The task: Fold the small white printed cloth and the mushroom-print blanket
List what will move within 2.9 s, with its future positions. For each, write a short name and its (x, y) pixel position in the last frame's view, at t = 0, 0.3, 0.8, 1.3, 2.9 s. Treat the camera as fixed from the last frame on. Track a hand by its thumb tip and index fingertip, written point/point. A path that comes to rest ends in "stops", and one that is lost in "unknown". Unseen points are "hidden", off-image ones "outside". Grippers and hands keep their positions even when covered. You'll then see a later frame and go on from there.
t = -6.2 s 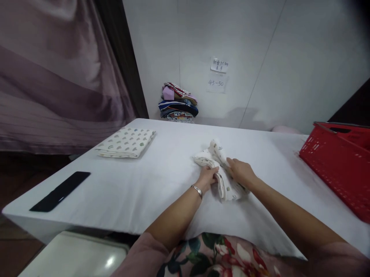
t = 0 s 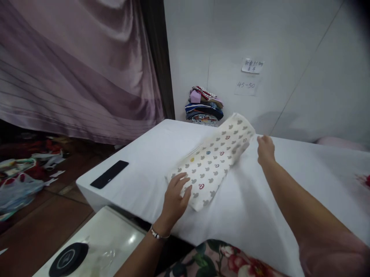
mushroom-print blanket: (214, 162) (212, 167) (211, 164) (222, 173) (212, 173)
left hand: (188, 187)/(190, 179) (180, 173)/(176, 166) (201, 172)/(200, 172) (244, 219)/(242, 211) (165, 160)/(166, 158)
right hand: (257, 135)/(257, 134) (228, 177)/(227, 177) (234, 176)/(229, 175) (249, 171)/(234, 173) (248, 171)/(237, 171)

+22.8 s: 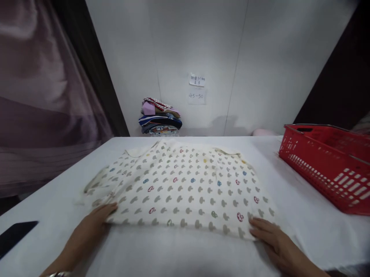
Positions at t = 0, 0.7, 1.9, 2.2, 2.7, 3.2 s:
mushroom-print blanket: (185, 186) (180, 188) (175, 184) (178, 185) stops
left hand: (99, 224)/(114, 207) (215, 191)/(218, 192) (189, 177)/(191, 177) (191, 182)/(189, 182) (202, 189)/(200, 192) (201, 189)/(199, 189)
right hand: (264, 245)/(251, 234) (244, 162)/(248, 159) (196, 194)/(194, 180) (194, 191)/(195, 191) (220, 173)/(221, 173) (212, 181)/(210, 181)

